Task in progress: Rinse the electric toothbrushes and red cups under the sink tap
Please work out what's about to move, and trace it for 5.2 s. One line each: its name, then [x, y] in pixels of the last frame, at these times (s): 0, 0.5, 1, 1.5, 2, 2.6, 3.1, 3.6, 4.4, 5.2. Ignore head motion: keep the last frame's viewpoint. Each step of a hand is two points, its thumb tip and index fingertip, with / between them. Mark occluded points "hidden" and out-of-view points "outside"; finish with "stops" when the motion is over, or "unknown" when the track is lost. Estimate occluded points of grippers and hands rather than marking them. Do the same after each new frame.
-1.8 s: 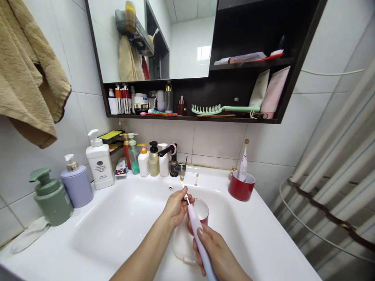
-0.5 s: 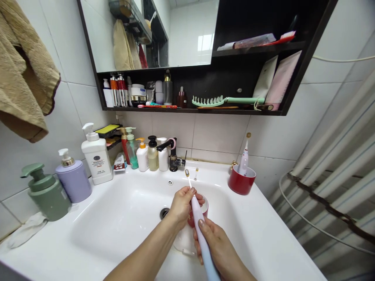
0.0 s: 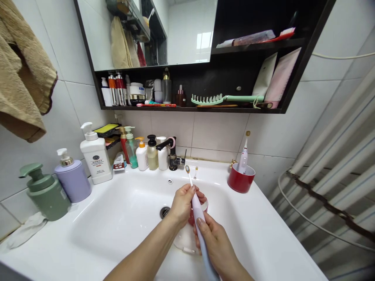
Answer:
pink and blue electric toothbrush: [202, 233] [201, 231] [202, 188] [215, 167] [218, 156] stops
Hello Kitty electric toothbrush: [243, 162] [243, 162] [243, 162] [243, 162] [243, 162] [243, 162] [243, 162] [247, 167] [196, 191] [213, 234]
red cup with gold ornament: [203, 208] [203, 208] [200, 217] [217, 188] [219, 172] [215, 172] stops
red cup with gold ornament: [241, 178] [241, 178] [241, 178] [241, 178] [241, 178] [241, 178] [241, 178] [243, 186] [196, 218] [196, 211]
brush head with gray bristles: [189, 176] [190, 173] [203, 153] [215, 141] [218, 135] stops
brush head with yellow bristles: [247, 139] [247, 139] [247, 139] [247, 139] [247, 139] [247, 139] [247, 139] [253, 140] [191, 154] [236, 185]
left hand: [196, 185]/[198, 190] [193, 183]/[196, 187] [193, 220]/[199, 215] [213, 188]/[218, 187] [218, 171]/[222, 171] [241, 167]/[209, 132] [195, 162]/[212, 191] [208, 199]/[208, 207] [198, 178]/[197, 174] [212, 214]/[221, 231]
right hand: [198, 217]/[194, 222] [202, 212]/[197, 222] [200, 179]/[199, 178] [213, 166]/[212, 166] [225, 167]/[227, 162] [239, 165]/[260, 137] [232, 165]/[231, 183] [245, 187]/[247, 185] [200, 227]/[198, 222] [229, 192]/[222, 196]

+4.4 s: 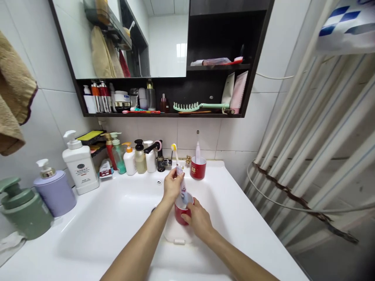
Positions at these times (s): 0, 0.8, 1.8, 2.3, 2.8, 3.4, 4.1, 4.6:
Hello Kitty electric toothbrush: [182, 186] [197, 217] [184, 216] [183, 205] [187, 208] [200, 219] stops
brush head with yellow bristles: [176, 154] [211, 175] [192, 173] [183, 172] [177, 171] stops
brush head with beige bristles: [182, 170] [182, 170] [182, 170] hidden hidden [210, 176] [208, 175] [207, 174]
left hand: [183, 174]/[182, 170] [195, 200]/[202, 214] [181, 189]/[189, 200] [174, 185]/[186, 195] [179, 188]/[190, 199] [194, 201]/[208, 219] [193, 201]/[208, 219] [193, 201]/[206, 215]
right hand: [187, 215]/[185, 212] [206, 181]/[202, 185] [191, 178]/[191, 179] [177, 168]/[178, 167] unknown

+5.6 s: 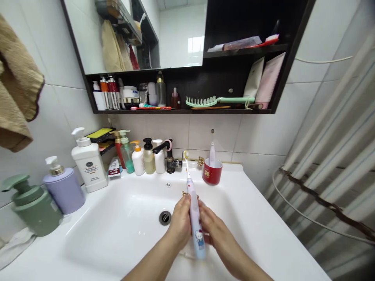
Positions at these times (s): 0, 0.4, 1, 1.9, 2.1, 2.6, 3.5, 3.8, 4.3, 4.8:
Hello Kitty electric toothbrush: [196, 218] [192, 231] [188, 233] [189, 232] [189, 232] [190, 231] stops
brush head with beige bristles: [187, 162] [173, 173] [173, 174] [171, 175] [173, 175] [174, 175] [178, 173] [179, 173] stops
left hand: [193, 196]/[202, 204] [176, 184]/[182, 185] [179, 185]/[183, 190] [179, 185]/[182, 189] [178, 185]/[182, 188] [179, 186]/[183, 188] [182, 188]/[187, 189] stops
right hand: [204, 209]/[195, 201] [189, 221]/[185, 229] [188, 222]/[183, 233] [187, 224]/[182, 230] [187, 223]/[182, 229] [187, 223]/[183, 229] [190, 220]/[186, 227] stops

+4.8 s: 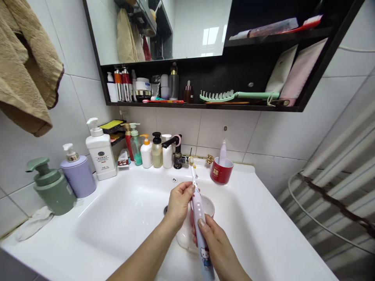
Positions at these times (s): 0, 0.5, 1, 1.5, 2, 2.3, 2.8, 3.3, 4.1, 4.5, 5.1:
pink and blue electric toothbrush: [223, 154] [223, 154] [223, 154] [223, 154] [223, 154] [223, 154] [223, 154] [223, 154] [219, 173] [205, 191] [212, 235]
Hello Kitty electric toothbrush: [202, 229] [202, 229] [202, 230] [203, 229] [204, 225] [214, 178] [227, 191] [263, 168] [255, 162] stops
red cup with gold ornament: [221, 171] [221, 171] [221, 171] [221, 171] [221, 171] [221, 171] [221, 171] [221, 171] [222, 194] [209, 218] [208, 209]
red cup with gold ornament: [206, 212] [206, 212] [206, 212] [206, 212] [206, 212] [204, 219] [229, 225] [263, 193] [253, 181] stops
brush head with gray bristles: [225, 133] [225, 133] [225, 133] [225, 133] [225, 133] [225, 133] [225, 133] [225, 133] [222, 146] [206, 163] [198, 175]
brush head with beige bristles: [192, 168] [192, 168] [193, 169] [193, 167] [197, 165] [233, 151] [231, 161] [267, 142] [260, 139] stops
left hand: [195, 185]/[197, 187] [195, 186]/[197, 186] [195, 186]/[196, 186] [195, 186]/[195, 184] [194, 185]/[194, 183] [200, 214]/[203, 210] [225, 225]/[231, 228] [263, 190]/[268, 194] [221, 195]/[221, 196] [206, 218]/[208, 218] [202, 183]/[207, 187]
right hand: [199, 218]/[193, 221] [199, 219]/[194, 223] [200, 219]/[195, 223] [201, 217]/[194, 221] [204, 213]/[197, 215] [210, 186]/[206, 186] [228, 195]/[221, 193] [260, 170]/[256, 169] [228, 174]/[228, 169] [202, 190]/[202, 192] [209, 215]/[206, 226]

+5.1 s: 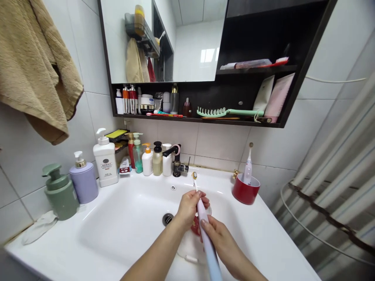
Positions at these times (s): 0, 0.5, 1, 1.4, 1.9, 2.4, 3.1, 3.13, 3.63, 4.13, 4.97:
pink and blue electric toothbrush: [207, 238] [204, 233] [201, 231] [201, 231] [200, 230] [200, 231] [200, 232] [200, 232] [200, 231] [204, 217] [207, 214]
brush head with gray bristles: [195, 182] [188, 182] [185, 181] [187, 181] [186, 179] [186, 178] [186, 179] [186, 179] [186, 179] [193, 179] [201, 179]
left hand: [198, 188]/[202, 193] [195, 189]/[196, 194] [192, 187]/[194, 192] [193, 188]/[196, 191] [193, 188]/[193, 192] [192, 187]/[193, 191] [192, 187]/[193, 192] [192, 187]/[193, 192] [193, 187]/[193, 192] [202, 176]/[200, 178] [198, 180]/[195, 180]
right hand: [204, 217]/[201, 228] [199, 222]/[197, 230] [197, 223]/[192, 224] [197, 221]/[191, 222] [197, 222]/[190, 219] [197, 223]/[190, 219] [198, 224]/[191, 221] [198, 223]/[191, 221] [197, 229]/[191, 218] [205, 220]/[199, 212] [208, 216]/[202, 208]

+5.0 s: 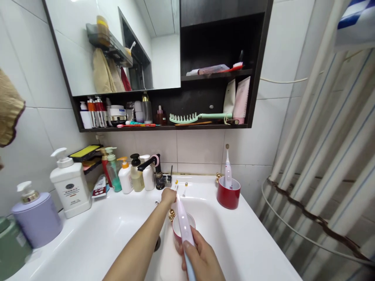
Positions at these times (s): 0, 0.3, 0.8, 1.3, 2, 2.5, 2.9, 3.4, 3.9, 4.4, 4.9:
pink and blue electric toothbrush: [186, 234] [180, 247] [178, 251] [182, 249] [180, 252] [181, 254] [180, 255] [189, 205] [188, 210] [198, 172] [200, 168]
red cup with gold ornament: [182, 231] [182, 231] [182, 231] [182, 231] [182, 231] [182, 231] [182, 231] [182, 231] [190, 240] [205, 190] [203, 183]
brush head with yellow bristles: [176, 185] [162, 192] [159, 194] [164, 195] [162, 195] [163, 195] [162, 194] [191, 163] [184, 180] [193, 151] [198, 149]
left hand: [179, 192]/[176, 192] [165, 197]/[165, 201] [165, 201]/[162, 206] [171, 204]/[172, 211] [168, 203]/[171, 211] [168, 202]/[171, 211] [167, 203]/[171, 210] [174, 235]/[179, 227] [183, 241]/[189, 239] [203, 192]/[207, 193] [208, 186]/[211, 186]
right hand: [183, 239]/[180, 229] [174, 249]/[172, 241] [170, 254]/[167, 253] [172, 252]/[172, 241] [171, 249]/[166, 248] [173, 248]/[166, 251] [171, 250]/[165, 260] [184, 199]/[183, 196] [184, 210]/[182, 213] [211, 189]/[211, 184] [209, 186]/[212, 181]

